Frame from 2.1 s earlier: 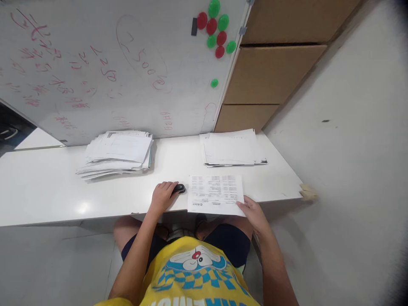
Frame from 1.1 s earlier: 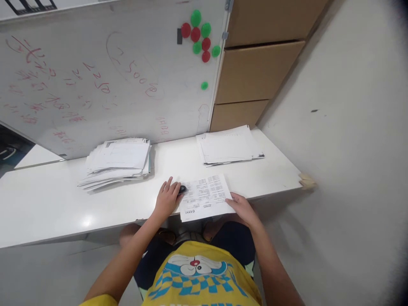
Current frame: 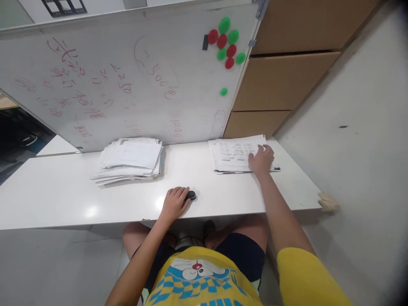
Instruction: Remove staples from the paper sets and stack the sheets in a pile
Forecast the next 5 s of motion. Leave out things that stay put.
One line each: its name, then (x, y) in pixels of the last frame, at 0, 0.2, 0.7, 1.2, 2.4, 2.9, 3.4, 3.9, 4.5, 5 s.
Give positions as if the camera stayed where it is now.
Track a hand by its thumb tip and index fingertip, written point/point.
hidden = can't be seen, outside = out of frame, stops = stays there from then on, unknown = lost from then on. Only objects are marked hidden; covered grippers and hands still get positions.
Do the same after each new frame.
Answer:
small white paper sheet: (136, 154) (136, 154) (136, 154) (136, 154) (170, 164) (190, 170) (189, 172) (186, 173) (191, 167) hidden
invoice sheet with QR code: hidden hidden hidden hidden (133, 157) (136, 156) (138, 157) (147, 158) (174, 169) (195, 164)
left hand: (189, 198)/(190, 188) (189, 198)/(190, 187) (188, 199)/(190, 189) (190, 202)/(191, 191) (164, 176)/(175, 169) (149, 172)/(152, 163) (154, 175)/(157, 170) (163, 172)/(166, 172) (194, 180)/(192, 181) (172, 163)/(167, 152)
right hand: (250, 153)/(256, 145) (226, 148)/(232, 140) (213, 151)/(218, 144) (214, 150)/(214, 143) (188, 162)/(183, 163) (209, 172)/(209, 168) (206, 177)/(211, 168) (200, 175)/(201, 170) (191, 171)/(191, 168) (213, 165)/(211, 161)

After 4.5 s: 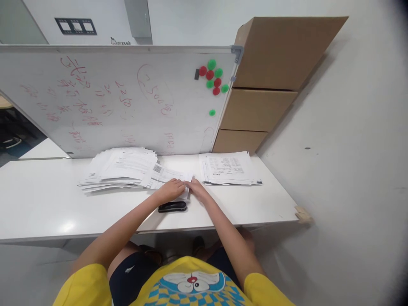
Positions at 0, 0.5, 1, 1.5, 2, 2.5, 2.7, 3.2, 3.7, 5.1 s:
invoice sheet with QR code: (166, 178) (185, 175) (204, 184) (221, 207) (213, 220) (208, 220) (208, 219) (208, 219) (229, 180) (229, 169)
paper set with bold-labelled text: (133, 163) (133, 163) (133, 163) (133, 163) (133, 163) (133, 163) (133, 163) (133, 163) (133, 163) (133, 175)
left hand: (184, 190)/(183, 192) (164, 173)/(161, 163) (178, 178)/(179, 179) (194, 201)/(195, 197) (177, 208)/(182, 198) (176, 207)/(181, 200) (176, 207)/(183, 199) (176, 208)/(184, 200) (176, 208)/(182, 200) (145, 195)/(149, 185)
right hand: (182, 181)/(182, 179) (202, 176)/(201, 173) (224, 184)/(223, 180) (242, 208)/(241, 203) (231, 217)/(229, 212) (225, 214)/(223, 210) (225, 213)/(222, 209) (224, 211)/(220, 209) (247, 179)/(244, 177) (236, 200)/(238, 194)

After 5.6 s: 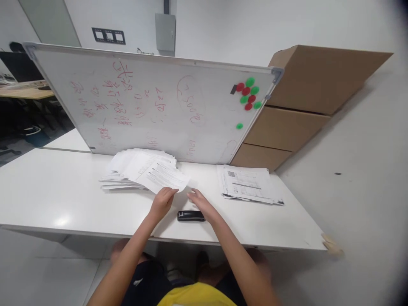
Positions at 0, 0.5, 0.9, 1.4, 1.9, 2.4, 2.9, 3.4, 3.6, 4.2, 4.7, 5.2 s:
black stapler: (191, 216) (191, 216) (191, 216) (191, 216) (191, 216) (197, 213) stops
paper set with bold-labelled text: (163, 177) (162, 183) (181, 192) (249, 219) (250, 226) (237, 230) (233, 231) (236, 234) (238, 235) (238, 236) (236, 234) (245, 210)
left hand: (173, 194)/(180, 190) (139, 188)/(134, 189) (160, 198)/(166, 198) (223, 224)/(217, 207) (221, 226)/(225, 225) (200, 216)/(203, 206) (200, 215)/(207, 207) stops
right hand: (187, 193)/(187, 189) (177, 187)/(177, 182) (199, 190)/(198, 185) (263, 221)/(265, 215) (268, 225)/(264, 222) (258, 231)/(255, 229) (254, 230)/(250, 229) (259, 234)/(255, 232) (262, 234)/(258, 233) (261, 234)/(257, 232) (258, 230)/(254, 229) unknown

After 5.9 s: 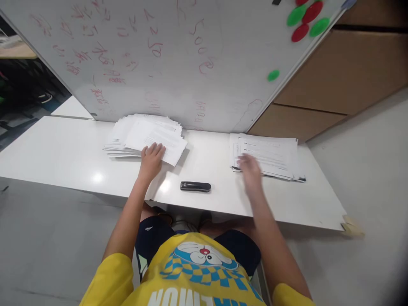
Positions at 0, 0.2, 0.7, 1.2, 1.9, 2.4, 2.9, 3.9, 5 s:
paper set with text paragraphs: (157, 140) (167, 145) (178, 152) (191, 155) (242, 198) (241, 205) (239, 205) (235, 200) (266, 153)
left hand: (159, 159)/(167, 148) (169, 163)/(178, 156) (167, 163)/(175, 152) (163, 164)/(156, 144) (213, 194)/(209, 179) (206, 189)/(207, 176) (201, 187)/(207, 179) (202, 184)/(208, 178) (176, 170)/(175, 157)
right hand: (243, 161)/(245, 154) (207, 159)/(210, 154) (195, 161)/(195, 156) (212, 162)/(213, 156) (265, 202)/(267, 197) (266, 205)/(259, 198) (260, 205)/(253, 198) (260, 197)/(251, 190) (259, 211)/(256, 200)

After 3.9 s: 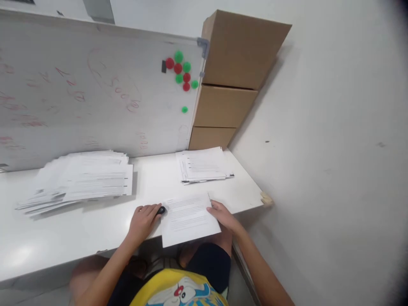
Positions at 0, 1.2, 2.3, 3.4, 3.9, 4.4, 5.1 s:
paper set with text paragraphs: (189, 219) (206, 167) stops
paper set with text and gray block: (100, 181) (107, 187) (148, 252) (179, 223) (205, 221) (209, 220) (196, 222)
left hand: (159, 214)/(163, 205) (128, 209)/(125, 195) (131, 264)/(140, 262) (194, 251)/(198, 236) (193, 244)/(201, 228) (183, 225)/(185, 214) (158, 217)/(159, 208)
right hand: (205, 208)/(200, 204) (213, 221)/(211, 211) (153, 251)/(149, 239) (214, 219)/(205, 213) (217, 226)/(215, 221) (224, 217)/(221, 210) (209, 218)/(206, 212)

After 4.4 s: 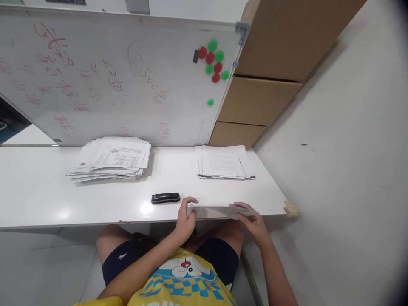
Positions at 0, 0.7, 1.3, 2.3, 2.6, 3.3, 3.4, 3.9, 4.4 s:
paper set with text and gray block: (221, 212) (206, 212) (204, 207) (213, 194) (221, 161) stops
paper sheet with printed table: (122, 156) (122, 156) (122, 156) (122, 156) (122, 156) (122, 159) (122, 159) (139, 159) (154, 163)
left hand: (193, 211)/(197, 202) (171, 200)/(173, 193) (170, 199)/(172, 193) (166, 195)/(169, 183) (133, 173)/(133, 161) (131, 175)/(135, 173) (132, 175)/(135, 171) (148, 174)/(148, 164) (123, 172)/(116, 162)
right hand: (236, 212)/(234, 205) (220, 210)/(218, 204) (217, 204)/(214, 199) (227, 188)/(223, 183) (238, 161)/(235, 158) (206, 172)/(207, 167) (191, 174)/(188, 172) (154, 169)/(155, 169) (169, 171)/(171, 167)

